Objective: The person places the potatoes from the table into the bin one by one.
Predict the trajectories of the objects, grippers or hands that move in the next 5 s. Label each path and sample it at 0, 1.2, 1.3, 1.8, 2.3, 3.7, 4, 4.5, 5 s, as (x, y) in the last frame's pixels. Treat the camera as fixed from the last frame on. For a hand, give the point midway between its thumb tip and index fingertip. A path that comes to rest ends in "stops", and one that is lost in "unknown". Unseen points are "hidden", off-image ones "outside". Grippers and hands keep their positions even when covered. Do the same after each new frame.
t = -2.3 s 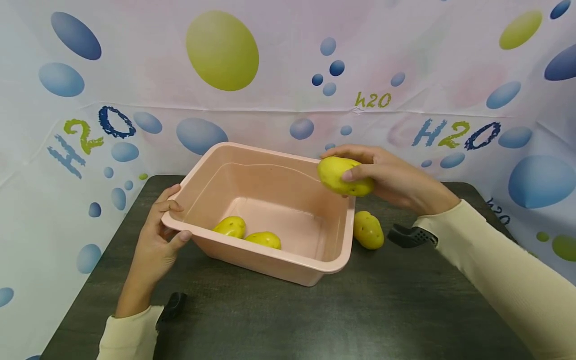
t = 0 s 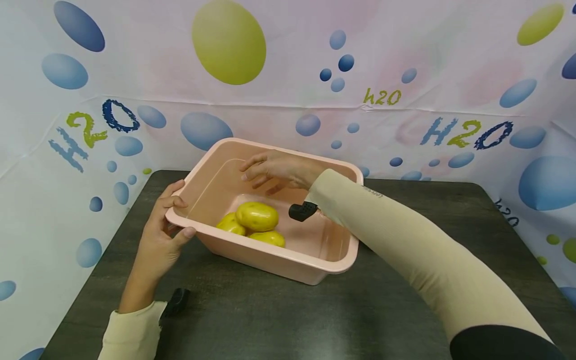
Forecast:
right hand: (240, 175) (258, 164) (265, 164) (299, 165) (347, 166) (393, 209) (392, 210) (373, 216) (361, 224)

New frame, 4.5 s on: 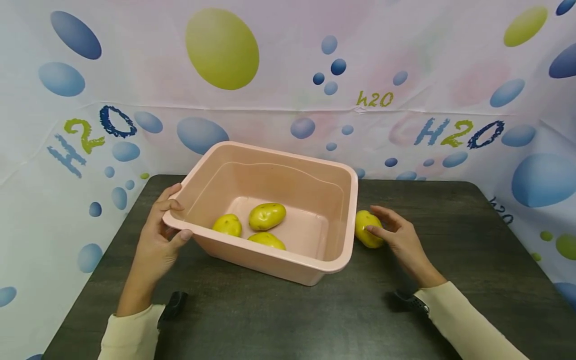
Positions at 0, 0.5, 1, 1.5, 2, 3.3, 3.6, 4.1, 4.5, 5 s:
yellow potato: (368, 229) (367, 227) (366, 228) (375, 226) (391, 222) (383, 192) (362, 182) (328, 175) (313, 179) (311, 193)
right hand: (369, 216) (357, 224) (356, 227) (365, 221) (380, 211) (373, 176) (352, 170) (316, 166) (299, 173) (295, 185)

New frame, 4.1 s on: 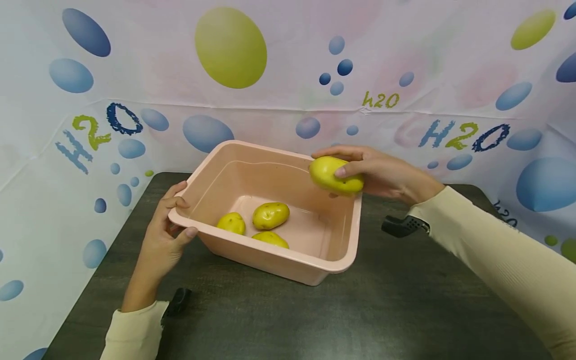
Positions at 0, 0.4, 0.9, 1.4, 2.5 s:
yellow potato: (335, 175) (319, 179) (317, 193) (316, 203) (313, 251)
right hand: (322, 166) (305, 173) (300, 184) (305, 186) (310, 183)

